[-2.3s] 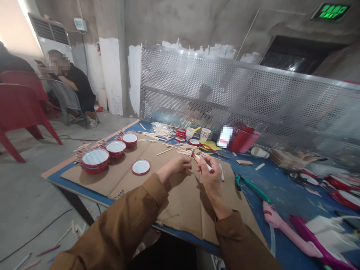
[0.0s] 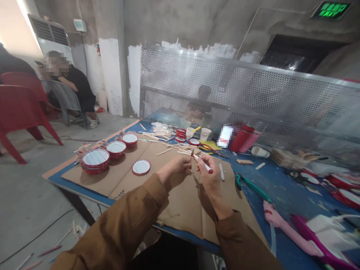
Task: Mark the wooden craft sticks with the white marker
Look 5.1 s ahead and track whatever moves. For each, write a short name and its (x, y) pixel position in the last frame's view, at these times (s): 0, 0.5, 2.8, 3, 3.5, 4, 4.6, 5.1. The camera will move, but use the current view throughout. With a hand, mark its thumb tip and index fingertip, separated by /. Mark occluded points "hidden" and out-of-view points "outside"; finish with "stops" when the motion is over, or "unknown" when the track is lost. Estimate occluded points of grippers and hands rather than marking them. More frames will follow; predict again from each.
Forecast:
right hand: (198, 158)/(199, 163) (197, 158)/(197, 162) (201, 156)/(199, 157) (200, 156)/(199, 157) (204, 155)/(202, 156) (203, 154)/(200, 162) (198, 157)/(196, 164) (199, 156)/(196, 163)

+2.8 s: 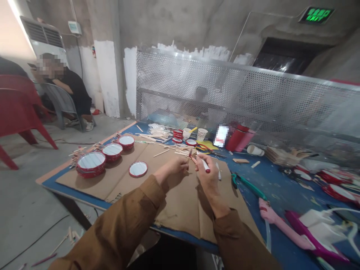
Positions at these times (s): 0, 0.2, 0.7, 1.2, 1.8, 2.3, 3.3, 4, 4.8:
right hand: (197, 156)/(196, 157) (197, 156)/(196, 157) (200, 155)/(198, 156) (199, 154)/(196, 162) (195, 157)/(193, 164) stops

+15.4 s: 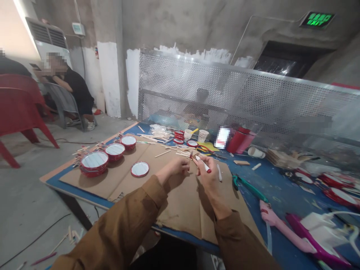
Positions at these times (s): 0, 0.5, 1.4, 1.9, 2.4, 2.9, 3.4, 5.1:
right hand: (197, 158)/(198, 161) (194, 161)/(195, 163) (194, 159)/(195, 163) (195, 160)/(196, 163) (196, 160)/(196, 162) (194, 159)/(195, 162) (193, 159)/(195, 162) (208, 169)/(200, 168)

